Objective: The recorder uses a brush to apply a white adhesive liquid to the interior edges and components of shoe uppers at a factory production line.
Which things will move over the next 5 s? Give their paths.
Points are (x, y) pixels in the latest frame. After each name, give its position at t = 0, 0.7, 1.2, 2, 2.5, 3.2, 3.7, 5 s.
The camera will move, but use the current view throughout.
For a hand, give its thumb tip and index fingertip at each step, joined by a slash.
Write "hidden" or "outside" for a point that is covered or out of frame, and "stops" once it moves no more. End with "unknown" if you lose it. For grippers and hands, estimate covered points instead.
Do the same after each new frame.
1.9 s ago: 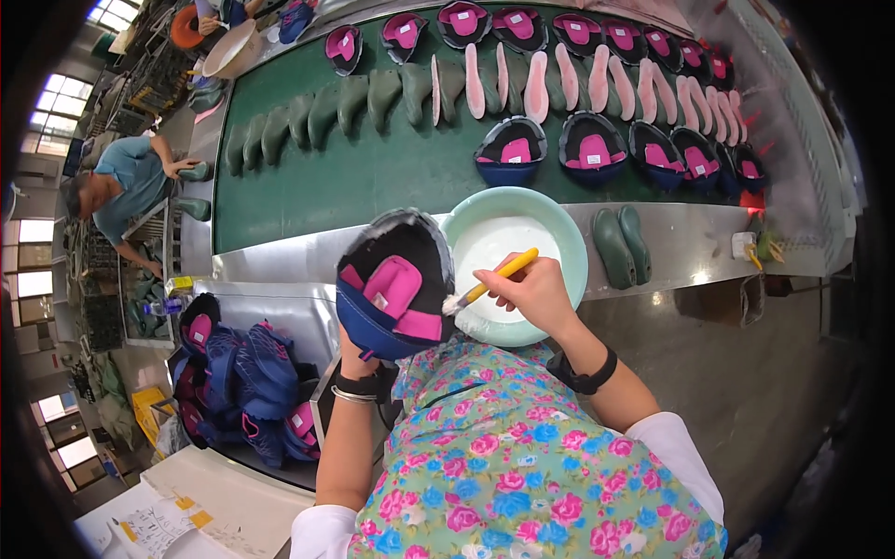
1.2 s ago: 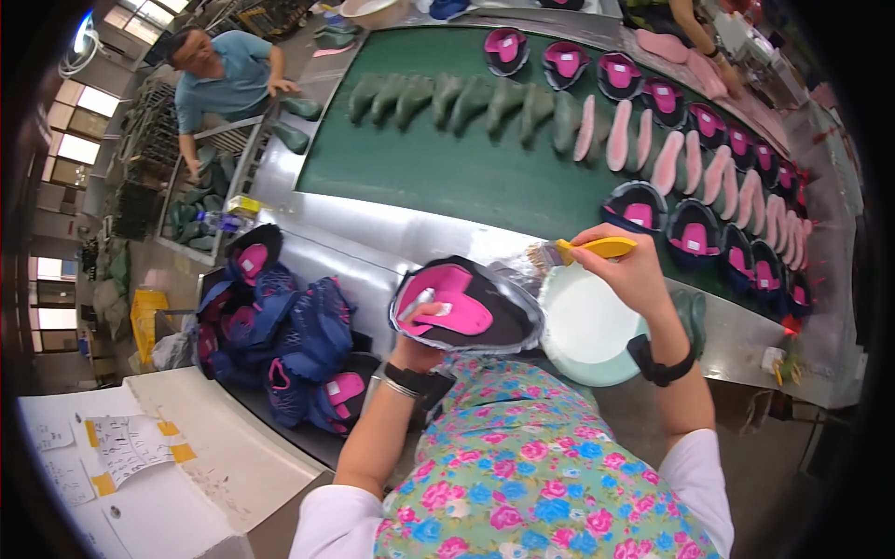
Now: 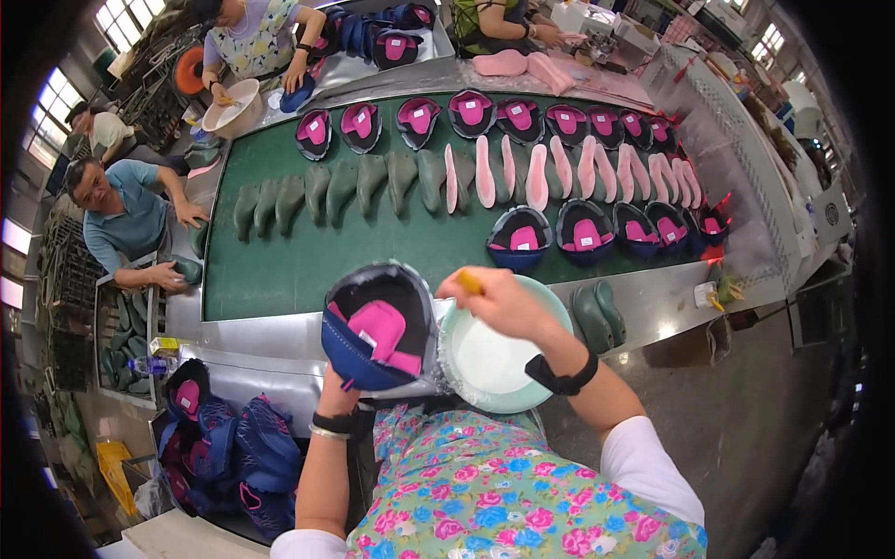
yellow-handled glue brush: (466, 284) (463, 272) (488, 241) (325, 336) (347, 359) (341, 367) (337, 376) (337, 388)
navy shoe upper with pink lining: (379, 327) (418, 264) (493, 238) (542, 231) stops
navy shoe upper with pink lining: hidden hidden hidden (335, 402) (316, 398) (311, 399) (308, 395) (290, 396)
left hand: (360, 357)/(357, 334) (374, 339)/(341, 306) (287, 462)/(261, 454) (310, 419)/(309, 407) (302, 398)/(306, 391) (334, 429)/(328, 412) (334, 422)/(324, 407) (302, 415)/(280, 417)
right hand: (446, 293)/(445, 292) (452, 290)/(445, 276) (494, 260)/(496, 246) (323, 338)/(306, 338) (339, 372)/(350, 365) (335, 373)/(343, 369) (331, 377)/(334, 373) (334, 397)/(334, 392)

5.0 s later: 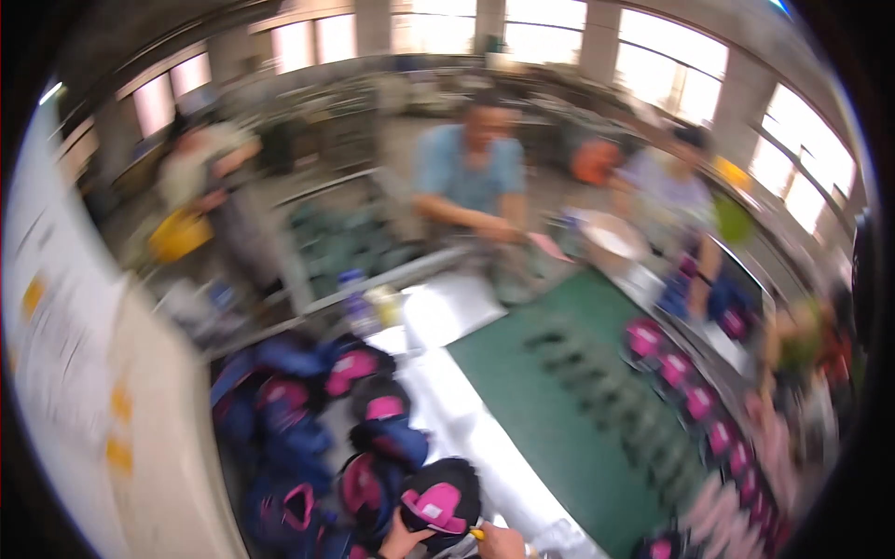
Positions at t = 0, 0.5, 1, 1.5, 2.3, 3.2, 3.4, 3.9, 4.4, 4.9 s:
yellow-handled glue brush: (480, 534) (464, 538) (446, 542) (427, 527) (551, 541) (604, 556) outside outside outside outside
navy shoe upper with pink lining: (441, 500) (435, 501) (438, 505) (441, 497) (523, 503) (620, 492) (616, 516) outside outside outside
left hand: (438, 526)/(401, 493) (431, 530)/(414, 507) (420, 526)/(427, 520) (415, 515)/(418, 511) (472, 527)/(487, 517) (618, 520)/(634, 501) (595, 541)/(605, 519) outside outside outside
right hand: (470, 537)/(471, 532) (442, 525)/(442, 516) (432, 535)/(442, 532) (433, 528)/(436, 522) (530, 543)/(535, 526) outside/(610, 541) outside/(615, 558) outside outside outside

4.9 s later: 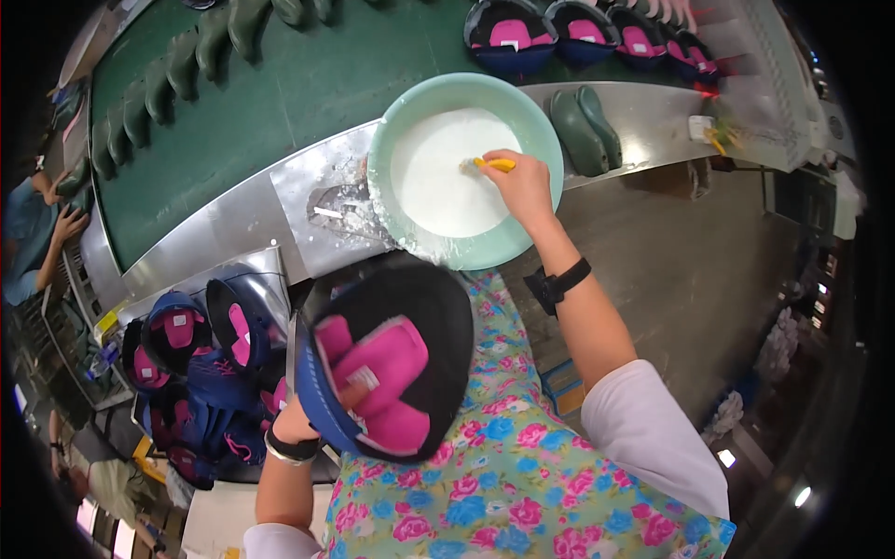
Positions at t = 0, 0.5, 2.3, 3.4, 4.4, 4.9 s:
yellow-handled glue brush: (488, 165) (501, 175) (384, 184) (485, 41) (398, 71) (265, 310)
navy shoe upper with pink lining: (382, 363) (400, 267) (405, 282) outside (460, 27) (460, 27)
navy shoe upper with pink lining: (238, 326) (238, 326) (238, 326) (238, 326) (245, 331) (228, 299)
left hand: (355, 394)/(356, 360) (393, 288)/(369, 257) (381, 277)/(386, 252) (364, 61)/(304, 6) (247, 362)/(249, 375) (237, 349)/(234, 337)
right hand: (485, 169)/(488, 160) (511, 178)/(506, 162) (395, 203)/(381, 181) (467, 64)/(464, 33) (375, 89)/(393, 82) (258, 328)/(255, 325)

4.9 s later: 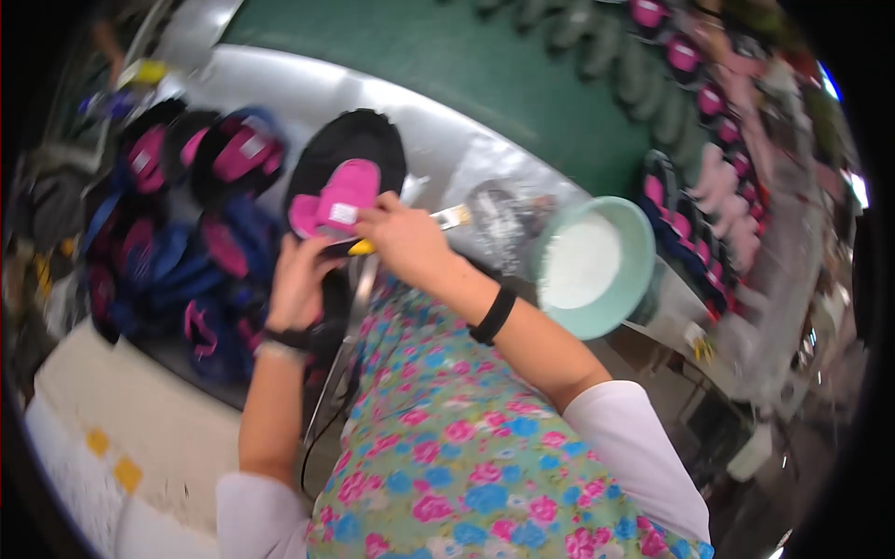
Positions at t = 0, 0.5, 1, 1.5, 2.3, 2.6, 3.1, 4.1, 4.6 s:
yellow-handled glue brush: (399, 235) (570, 306) (618, 281) (637, 291) (654, 331) (653, 306) (667, 320) (687, 257) (654, 218)
navy shoe upper with pink lining: (345, 183) (494, 223) (568, 414) (558, 320) (579, 283) (578, 274) (603, 330) (666, 183) (651, 190)
left hand: (318, 239)/(317, 222) (412, 260)/(405, 223) (522, 425)/(521, 385) (517, 344)/(517, 323) (556, 307)/(542, 267) (549, 302)/(543, 262) (589, 298)/(611, 281) (615, 194)/(626, 156) (324, 251)/(283, 231)
right hand: (374, 242)/(369, 236) (540, 312)/(544, 277) (618, 281)/(620, 276) (635, 296)/(639, 285) (659, 323)/(651, 328) (656, 307)/(651, 304) (663, 333)/(667, 316) (679, 270)/(686, 247) (650, 223)/(654, 213)

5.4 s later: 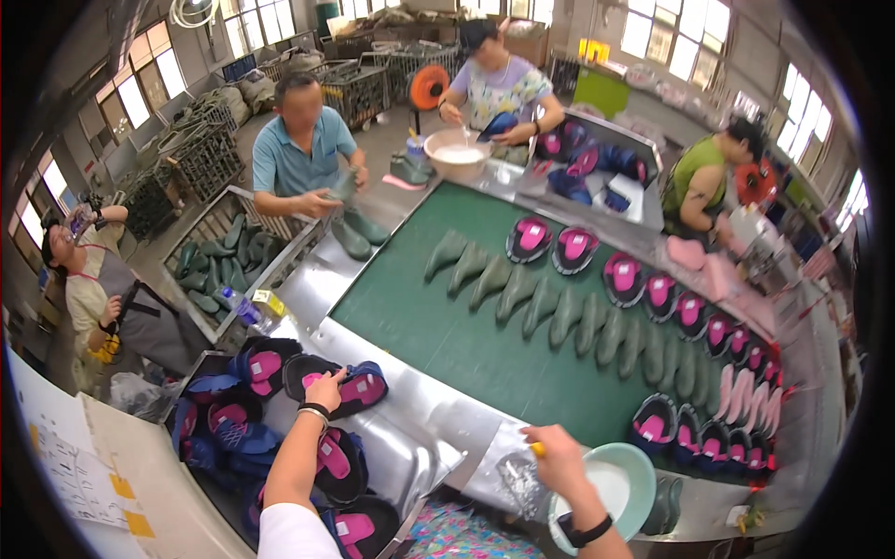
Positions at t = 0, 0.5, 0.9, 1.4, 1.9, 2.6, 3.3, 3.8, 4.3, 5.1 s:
yellow-handled glue brush: (537, 450) (540, 456) (588, 491) (624, 517) (621, 495) (607, 494) (622, 512) (616, 532) (661, 485) (659, 499)
navy shoe upper with pink lining: (358, 387) (475, 403) (546, 460) (551, 550) outside (552, 523) (585, 514) (571, 498) (548, 507) (596, 514)
left hand: (339, 389)/(344, 371) (442, 425)/(435, 386) (478, 484)/(478, 430) (526, 542)/(518, 502) outside (512, 534)/(507, 512) (541, 516)/(541, 503) (527, 502)/(526, 483) (502, 503)/(518, 497) (556, 502)/(564, 494)
right hand: (538, 448)/(527, 432) (534, 420)/(520, 421) (548, 511)/(547, 490) (610, 514)/(604, 507) (622, 495)/(623, 491) (606, 495)/(610, 492) (623, 511)/(622, 509) (614, 527)/(615, 529) (657, 490)/(661, 481) (663, 486)/(662, 495)

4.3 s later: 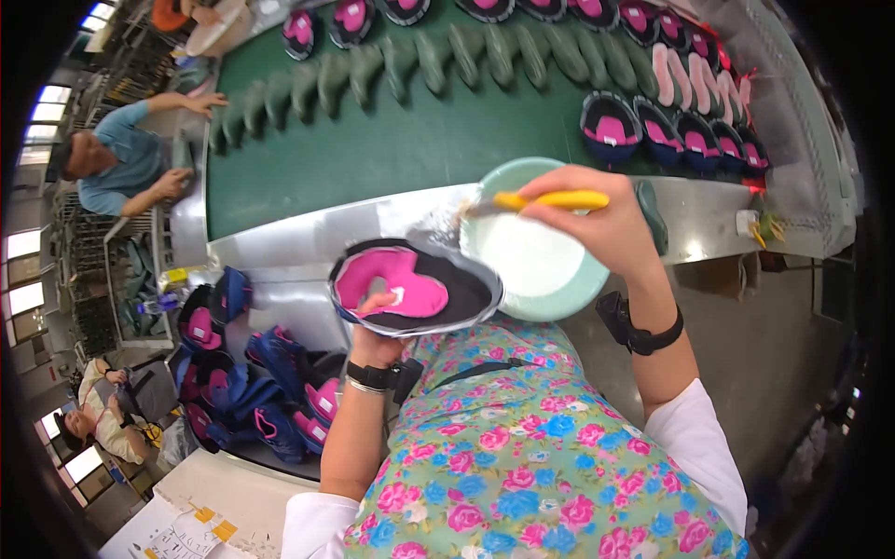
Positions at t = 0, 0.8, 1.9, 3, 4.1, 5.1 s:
yellow-handled glue brush: (534, 201) (582, 218) (574, 134) (414, 276) (534, 242) (517, 259)
navy shoe upper with pink lining: (414, 288) (508, 277) (551, 114) (585, 130) stops
navy shoe upper with pink lining: (281, 356) (281, 356) (275, 355) (341, 219) (418, 375) (424, 269)
left hand: (387, 302)/(406, 284) (445, 271)/(458, 254) (275, 362)/(262, 363) (318, 286)/(277, 240) (414, 396)/(412, 371) (405, 287)/(394, 263)
right hand: (531, 212)/(532, 196) (574, 199)/(585, 210) (576, 145)/(572, 134) (382, 300)/(363, 271) (533, 247)/(535, 237) (511, 254)/(521, 262)

